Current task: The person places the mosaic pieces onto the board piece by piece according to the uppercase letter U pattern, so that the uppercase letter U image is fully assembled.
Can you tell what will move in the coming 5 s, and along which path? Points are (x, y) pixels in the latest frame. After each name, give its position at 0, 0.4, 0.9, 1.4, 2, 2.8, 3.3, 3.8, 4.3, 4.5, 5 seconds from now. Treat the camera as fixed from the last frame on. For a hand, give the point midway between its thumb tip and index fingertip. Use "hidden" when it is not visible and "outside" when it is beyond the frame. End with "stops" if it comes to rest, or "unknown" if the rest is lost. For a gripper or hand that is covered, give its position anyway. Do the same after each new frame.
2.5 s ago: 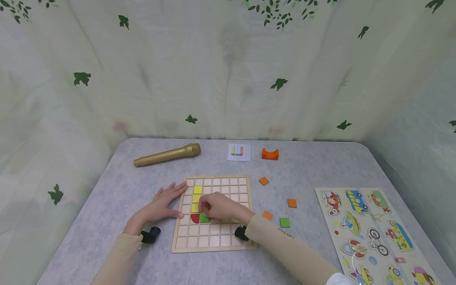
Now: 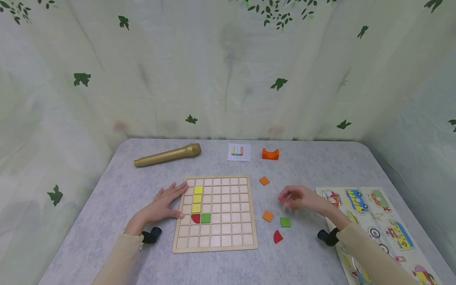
green square tile: (286, 222) (286, 222) (285, 222) (286, 223) (277, 217) (241, 209) (222, 212) (217, 216) stops
right hand: (275, 202) (279, 215) (278, 221) (278, 221) (268, 213) (232, 205) (214, 208) (208, 212) (208, 214) (208, 214) (228, 204)

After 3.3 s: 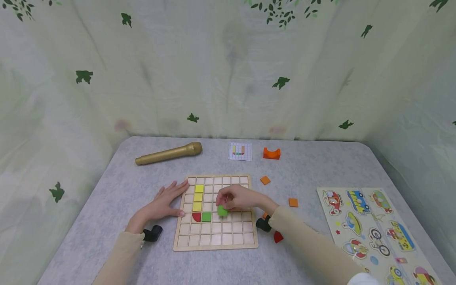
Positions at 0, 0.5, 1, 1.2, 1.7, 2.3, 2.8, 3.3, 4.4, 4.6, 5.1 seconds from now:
red quarter-circle tile: (278, 237) (278, 237) (278, 237) (278, 237) (278, 237) (278, 237) (278, 237) (277, 236) (268, 224) (263, 222) (254, 213)
right hand: (214, 206) (209, 210) (208, 213) (209, 213) (229, 203) (260, 209) (269, 224) (270, 234) (260, 222) (256, 219) (243, 213)

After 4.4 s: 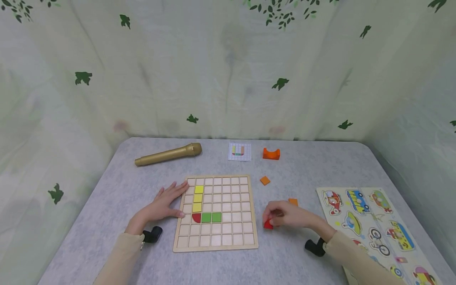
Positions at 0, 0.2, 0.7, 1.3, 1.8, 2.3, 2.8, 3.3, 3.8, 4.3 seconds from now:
red quarter-circle tile: (269, 225) (263, 222) (254, 213) (239, 213) (227, 215) stops
right hand: (261, 222) (256, 220) (243, 213) (233, 210) (224, 211) (222, 213) (223, 211) (240, 201) (259, 199) (263, 210)

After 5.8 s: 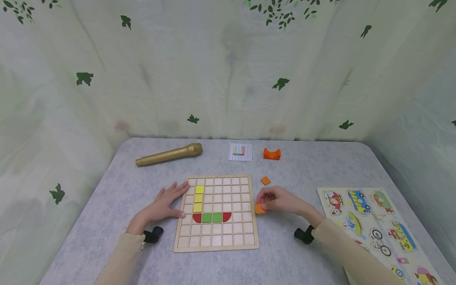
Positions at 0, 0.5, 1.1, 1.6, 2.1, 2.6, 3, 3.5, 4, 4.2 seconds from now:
orange square tile: (260, 209) (237, 205) (227, 206) stops
right hand: (252, 205) (230, 202) (220, 203) (220, 204) (222, 202) (250, 192) (281, 191) (288, 197) (286, 202) (287, 202)

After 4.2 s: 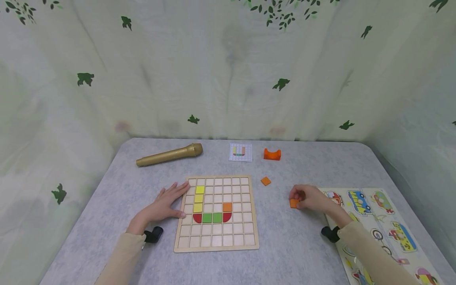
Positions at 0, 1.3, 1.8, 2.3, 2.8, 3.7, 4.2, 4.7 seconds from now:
orange square tile: (294, 203) (253, 196) (235, 195) (228, 195) stops
right hand: (287, 202) (245, 193) (228, 192) (221, 192) (219, 194) (231, 187) (249, 177) (262, 175)

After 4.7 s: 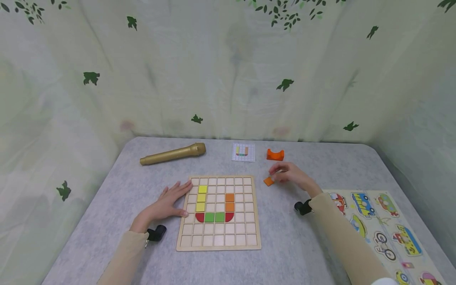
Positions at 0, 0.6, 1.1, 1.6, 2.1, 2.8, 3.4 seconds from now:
orange square tile: (269, 181) (268, 181) (269, 182) (266, 180) (249, 182) (231, 187) (229, 190)
right hand: (264, 175) (263, 179) (263, 179) (259, 177) (243, 179) (224, 184) (223, 186)

